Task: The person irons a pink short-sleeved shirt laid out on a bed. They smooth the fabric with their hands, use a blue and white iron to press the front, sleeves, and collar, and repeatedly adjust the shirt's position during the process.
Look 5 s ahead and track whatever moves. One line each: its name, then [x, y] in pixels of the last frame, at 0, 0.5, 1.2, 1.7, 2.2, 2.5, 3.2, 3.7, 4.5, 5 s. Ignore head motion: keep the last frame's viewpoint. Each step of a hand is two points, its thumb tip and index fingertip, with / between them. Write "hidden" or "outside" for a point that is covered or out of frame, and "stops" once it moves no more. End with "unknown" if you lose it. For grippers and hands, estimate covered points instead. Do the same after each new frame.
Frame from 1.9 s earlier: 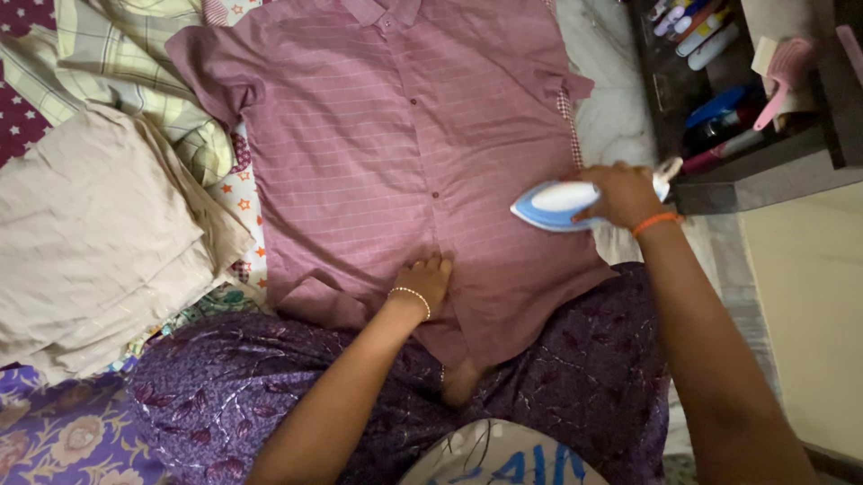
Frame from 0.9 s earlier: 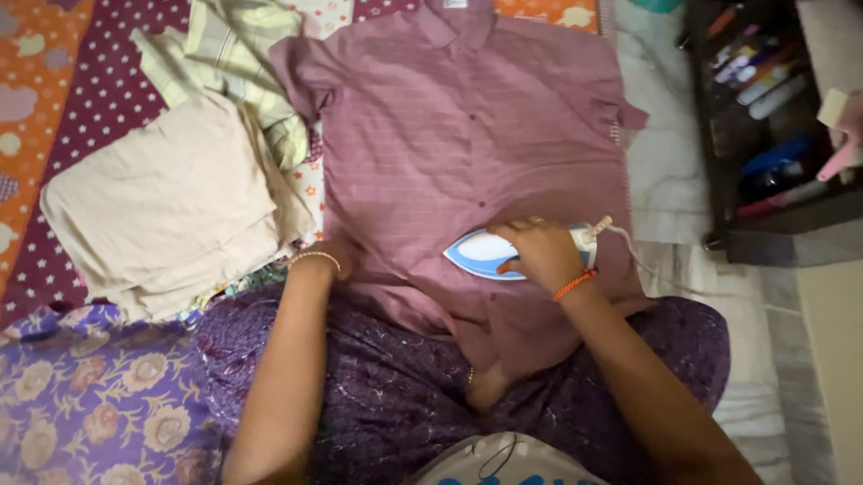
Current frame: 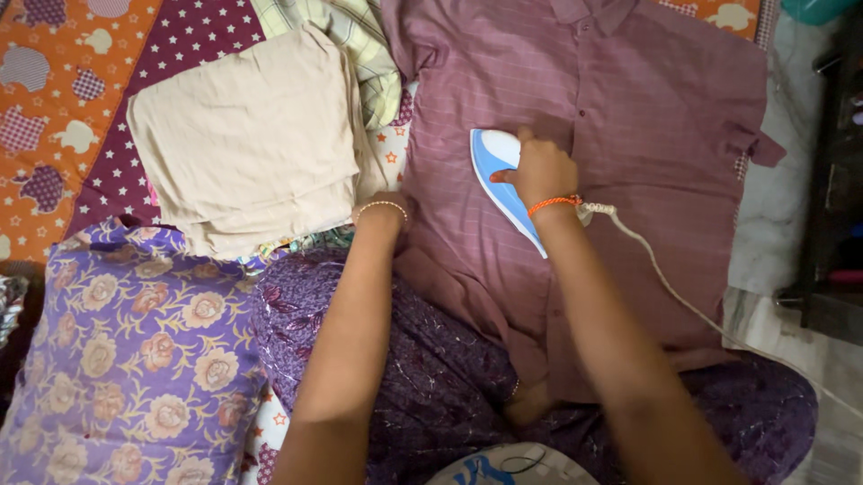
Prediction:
blue and white iron: [518, 185] [480, 244] [438, 151] [427, 213] [469, 204] [510, 149] [473, 265] [642, 156] [732, 36] [734, 53]
pink short-sleeved shirt: [572, 168] [572, 168] [572, 168] [572, 168] [572, 168] [572, 168] [572, 168] [572, 168] [552, 186] [560, 192]
left hand: [403, 217]/[398, 210] [392, 206]/[378, 182] [393, 158]/[377, 142] [421, 133]/[385, 125] [419, 154]/[396, 148] [424, 161]/[402, 158] [420, 140]/[409, 155] [409, 165]/[414, 160] [406, 168]/[411, 160] [406, 178]/[418, 170]
right hand: [492, 181]/[520, 145] [468, 260]/[480, 222] [445, 163]/[461, 116] [431, 230]/[447, 191] [470, 216]/[472, 177] [504, 158]/[522, 121] [464, 274]/[475, 232] [649, 173]/[666, 130] [705, 93]/[741, 77] [734, 170]/[761, 164]

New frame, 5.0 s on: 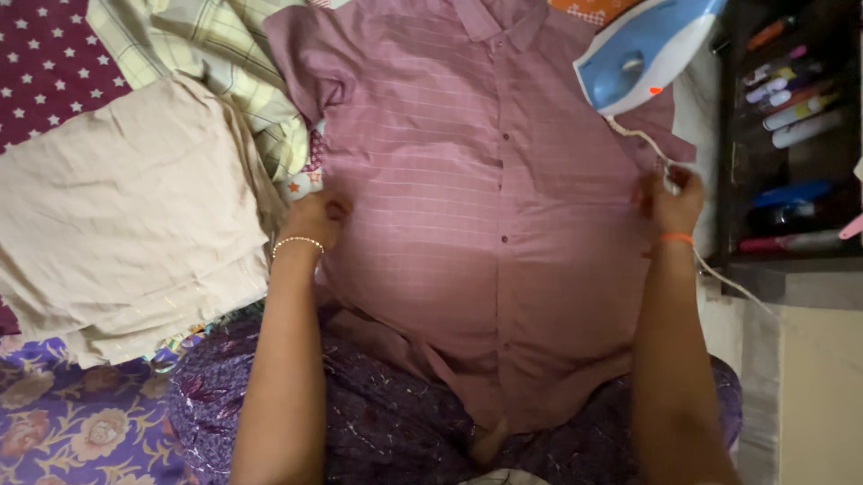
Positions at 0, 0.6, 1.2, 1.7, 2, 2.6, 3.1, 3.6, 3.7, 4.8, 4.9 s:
pink short-sleeved shirt: [496, 205] [497, 213] [510, 166] [509, 173] [508, 167] [524, 161] [519, 161] [524, 165] stops
left hand: [332, 220]/[345, 209] [337, 206]/[344, 194] [368, 204]/[357, 154] [376, 252]/[372, 234] [399, 306]/[394, 282] [450, 249]/[458, 259] [452, 261]/[469, 258] [460, 300]/[468, 293] [466, 306]/[471, 297] [459, 317]/[475, 285] [468, 317]/[465, 276]
right hand: [653, 172]/[675, 164] [649, 218]/[657, 213] [645, 166]/[662, 140] [638, 269]/[650, 247] [642, 265]/[654, 247] [579, 268]/[579, 257] [570, 266]/[558, 268] [560, 282]/[552, 274] [554, 291]/[560, 276] [563, 296]/[556, 293] [561, 302]/[545, 301]

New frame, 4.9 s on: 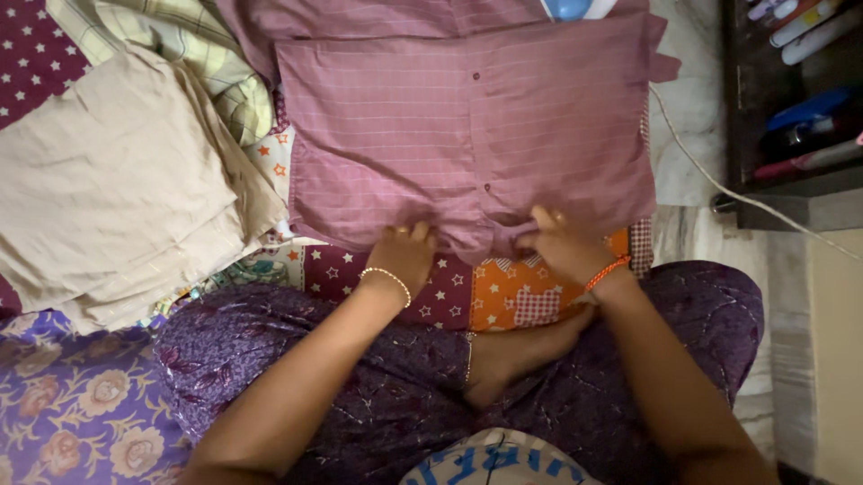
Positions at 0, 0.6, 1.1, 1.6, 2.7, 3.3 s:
left hand: [435, 272]/[430, 233] [438, 269]/[465, 251] [445, 268]/[472, 248] [453, 270]/[473, 259] [294, 253]/[278, 197] [275, 226]/[259, 213]
right hand: [530, 248]/[515, 249] [631, 231]/[631, 218] [549, 303]/[514, 265] [575, 291]/[562, 234] [626, 199]/[631, 190] [603, 223]/[633, 198]

